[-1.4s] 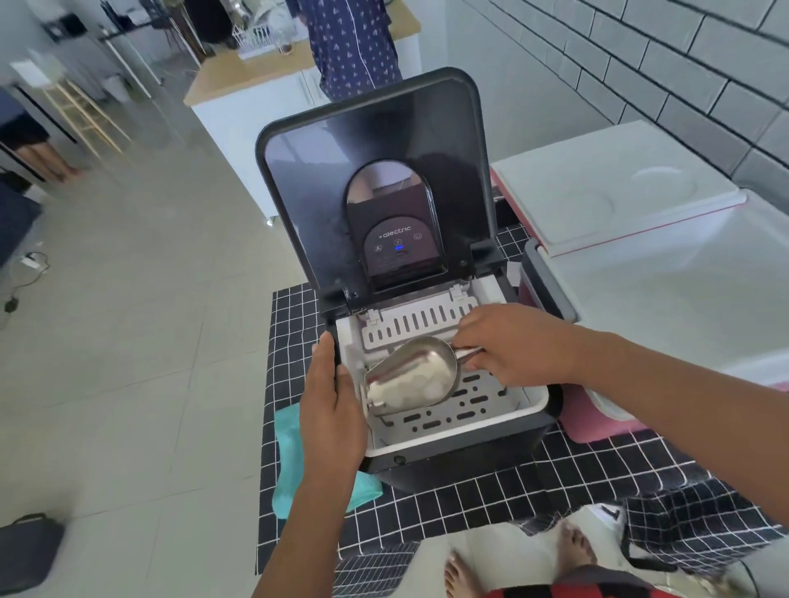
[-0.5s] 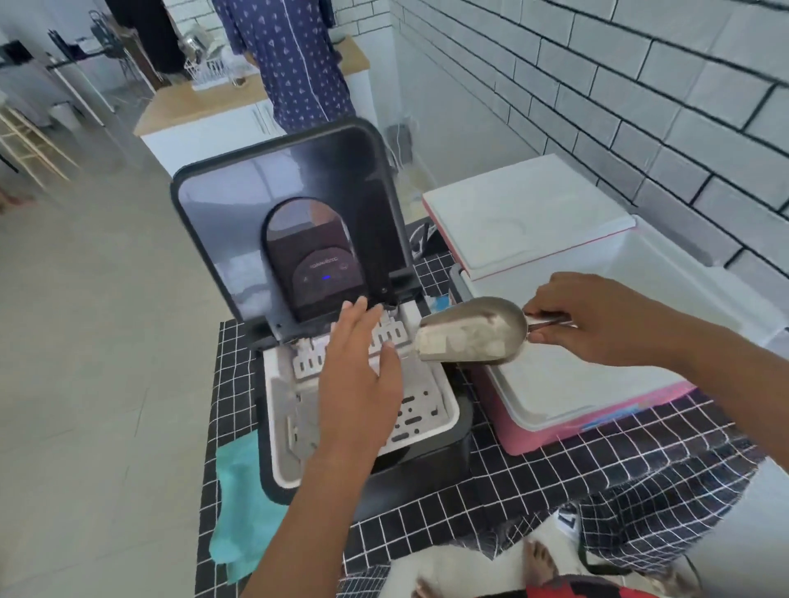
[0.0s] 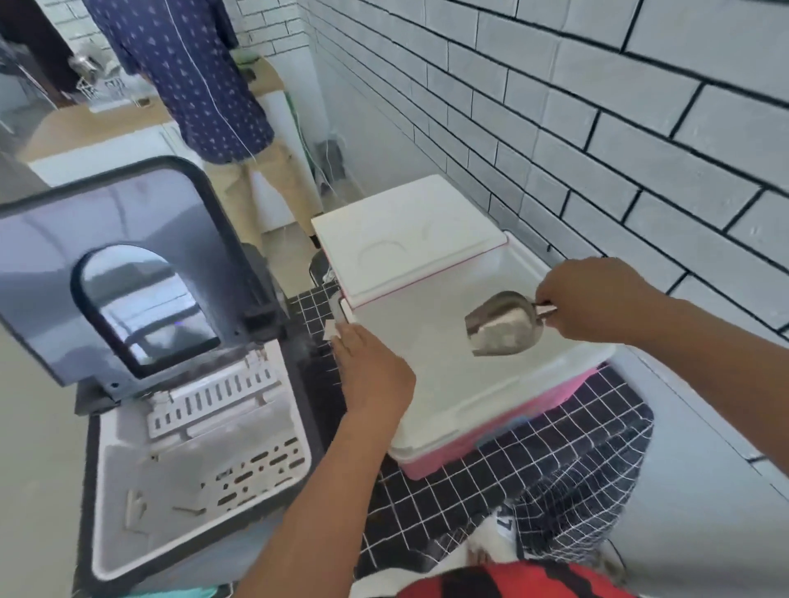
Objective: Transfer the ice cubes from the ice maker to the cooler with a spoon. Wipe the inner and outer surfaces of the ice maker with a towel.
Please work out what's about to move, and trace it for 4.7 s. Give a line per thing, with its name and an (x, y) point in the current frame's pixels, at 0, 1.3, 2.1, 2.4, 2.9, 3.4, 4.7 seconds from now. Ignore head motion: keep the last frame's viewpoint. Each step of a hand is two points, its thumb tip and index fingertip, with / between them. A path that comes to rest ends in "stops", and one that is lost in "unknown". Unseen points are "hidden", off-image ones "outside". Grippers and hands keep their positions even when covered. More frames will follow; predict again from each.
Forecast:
metal scoop: (507, 324) (436, 397) stops
teal towel: (111, 597) (111, 597) (111, 597) (111, 597) (121, 578) (148, 566) (120, 478)
left hand: (386, 352)/(345, 325) (376, 365)/(350, 321) (157, 436)/(165, 411) outside outside (128, 589)/(131, 589) (92, 439)/(91, 437)
right hand: (550, 312)/(549, 312) (468, 369)/(459, 367) (292, 385)/(276, 389) (64, 500)/(44, 505) (151, 582)/(159, 547) (176, 559)/(182, 554) (148, 446)/(128, 419)

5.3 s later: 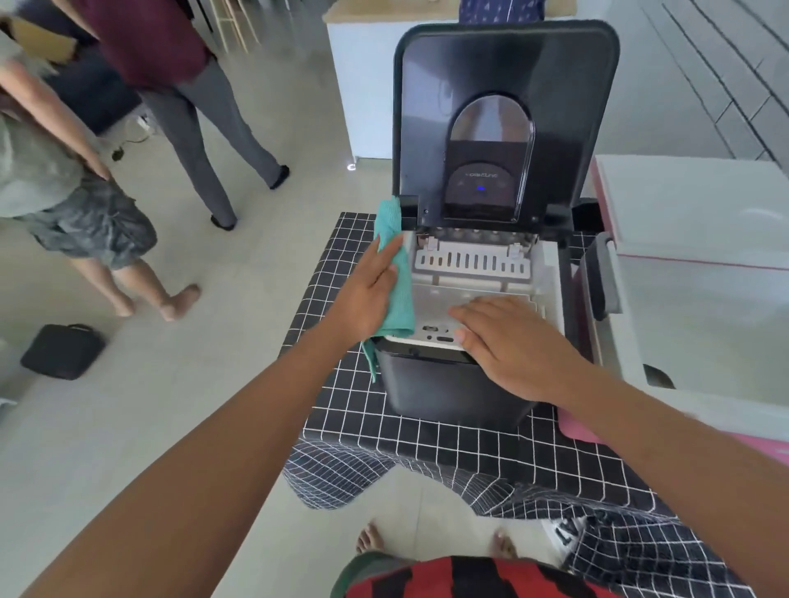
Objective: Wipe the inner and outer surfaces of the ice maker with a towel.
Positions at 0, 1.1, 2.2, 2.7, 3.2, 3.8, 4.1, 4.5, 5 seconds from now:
teal towel: (394, 286) (378, 296) (399, 357) (403, 366) (423, 370) (423, 369) (433, 376) (432, 385) (435, 384)
left hand: (391, 264)/(401, 238) (381, 297)/(401, 282) (422, 374)/(389, 305) (454, 380)/(430, 329) (489, 384)/(466, 334) (472, 388)/(447, 325) (447, 376)/(431, 326) (419, 364)/(418, 342) (382, 341)/(393, 323)
right hand: (461, 331)/(451, 311) (446, 337)/(440, 331) (529, 338)/(528, 355) (535, 343)/(524, 354) (536, 342)/(520, 345) (504, 340)/(489, 318) (472, 373)/(456, 337) (453, 373)/(446, 336) (427, 363)/(435, 323)

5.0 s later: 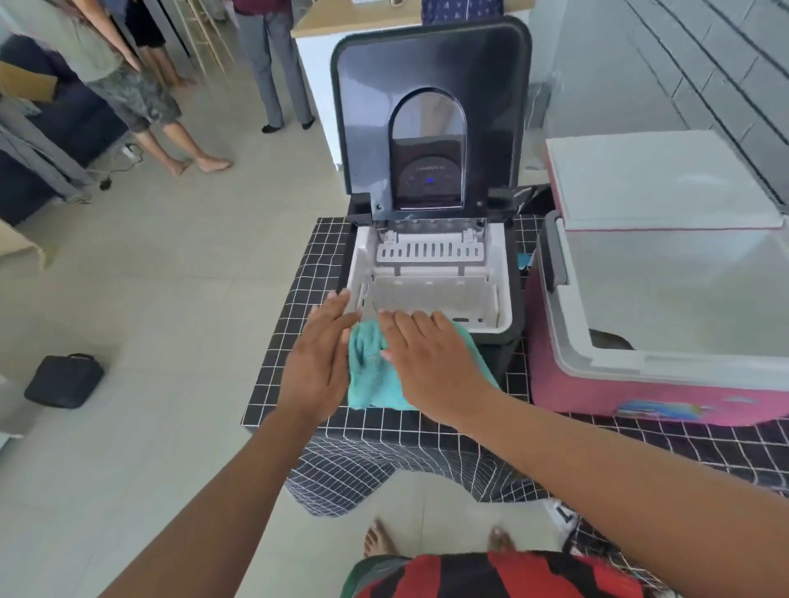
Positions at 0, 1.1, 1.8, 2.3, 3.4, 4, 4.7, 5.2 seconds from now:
teal towel: (397, 364) (497, 355) (500, 327) (501, 322) (519, 338) (504, 339) (481, 355) (402, 376)
left hand: (346, 328)/(359, 312) (448, 344)/(453, 312) (457, 340)/(460, 312) (459, 341)/(462, 320) (457, 345)/(467, 323) (399, 342)/(400, 322) (359, 346)/(364, 325) (385, 351)/(379, 323)
right hand: (389, 345)/(397, 309) (506, 349)/(505, 311) (508, 293)/(489, 272) (513, 282)/(487, 274) (514, 308)/(499, 304) (482, 353)/(464, 330) (470, 355)/(451, 334) (424, 342)/(423, 322)

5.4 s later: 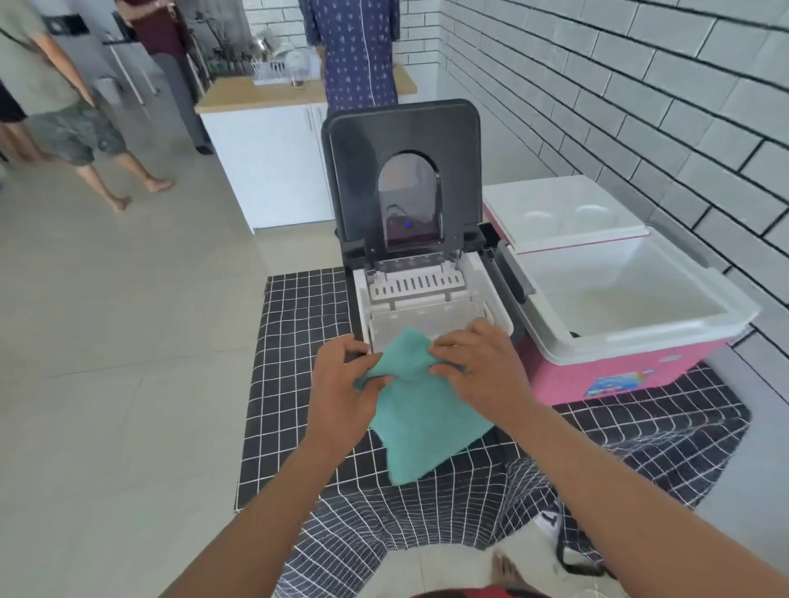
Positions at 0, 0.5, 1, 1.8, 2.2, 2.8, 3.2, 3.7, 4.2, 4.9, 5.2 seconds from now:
teal towel: (422, 403) (394, 404) (347, 369) (370, 381) (312, 300) (317, 252) (279, 274) (352, 330) (432, 319) (439, 286) (441, 251)
black ice maker lid with window: (404, 181) (404, 181) (404, 181) (404, 181) (403, 181) (405, 182) (423, 231) (439, 284) (481, 250) stops
left hand: (387, 378)/(383, 354) (408, 382)/(385, 351) (356, 342)/(365, 316) (327, 321)/(344, 309) (282, 245)/(285, 232) (292, 198)/(297, 179) (269, 212)/(272, 210) (358, 258)/(361, 260) (410, 255)/(413, 250) (382, 290)/(374, 267) (380, 292)/(371, 265)
right hand: (429, 366)/(429, 351) (403, 362)/(399, 344) (416, 353)/(409, 344) (422, 317)/(412, 308) (431, 131)/(444, 86) (407, 130)/(406, 95) (451, 243)/(440, 220) (452, 361)/(446, 324) (441, 315)/(436, 277) (439, 282)/(446, 259) (445, 238)/(443, 218)

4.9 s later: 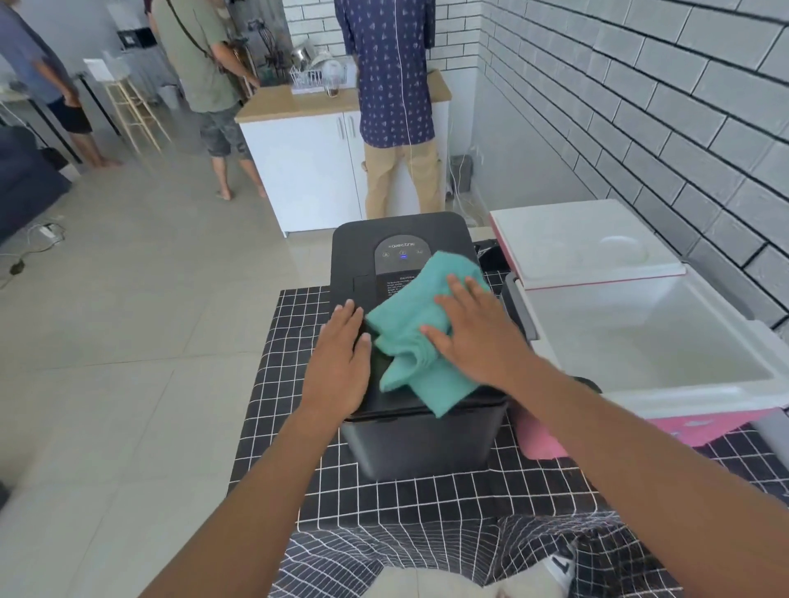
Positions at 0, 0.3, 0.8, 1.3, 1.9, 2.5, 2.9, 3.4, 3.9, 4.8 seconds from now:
teal towel: (427, 330) (437, 288) (395, 360) (401, 368) (377, 342) (399, 364) (395, 368) (407, 358) (408, 360) (413, 348)
left hand: (362, 334)/(359, 307) (361, 335)/(356, 304) (340, 336)/(351, 312) (339, 335)/(351, 313) (389, 313)/(374, 280) (408, 332)/(392, 296) (373, 308)/(371, 278) (372, 304)/(358, 276) (361, 293)/(374, 282) (360, 267)/(375, 262)
right hand: (424, 329)/(440, 299) (439, 277)/(442, 252) (383, 348)/(372, 315) (392, 353)/(376, 314) (459, 316)/(455, 287) (463, 320)/(453, 294) (423, 361)/(430, 340) (482, 283)/(476, 302) (446, 328)/(453, 297) (442, 307)/(431, 303)

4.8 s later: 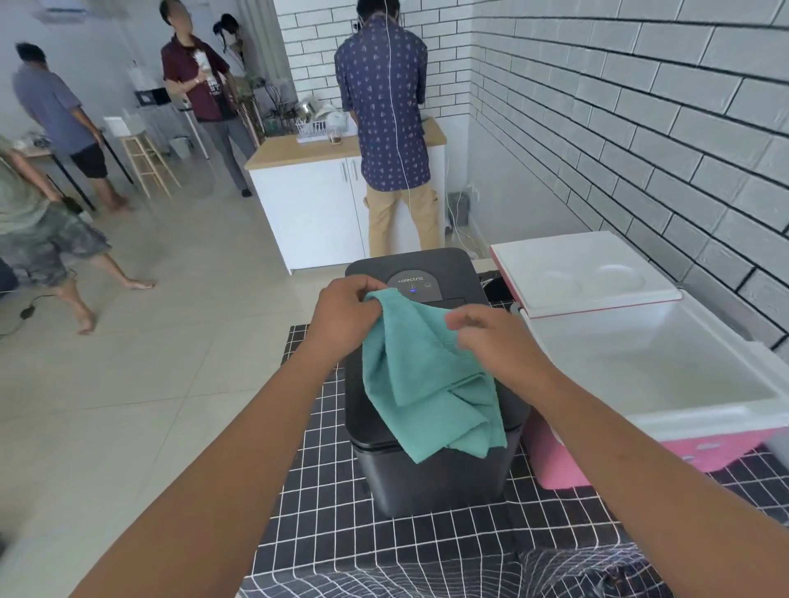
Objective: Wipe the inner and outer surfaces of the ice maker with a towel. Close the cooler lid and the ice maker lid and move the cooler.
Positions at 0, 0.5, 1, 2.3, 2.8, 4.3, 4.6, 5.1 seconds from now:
teal towel: (429, 376) (435, 384) (414, 386) (190, 417) (255, 507) (316, 489) stops
left hand: (375, 301)/(390, 296) (369, 313)/(378, 308) (349, 343)/(376, 329) (76, 364)/(93, 372) (177, 491)/(183, 499) (287, 294)/(298, 301) (456, 268)/(462, 274) (555, 285)/(551, 288)
right hand: (455, 336)/(443, 332) (423, 339)/(429, 349) (437, 393)/(419, 401) (254, 332)/(260, 349) (306, 444)/(297, 454) (330, 334)/(326, 316) (509, 293)/(510, 274) (675, 292)/(680, 280)

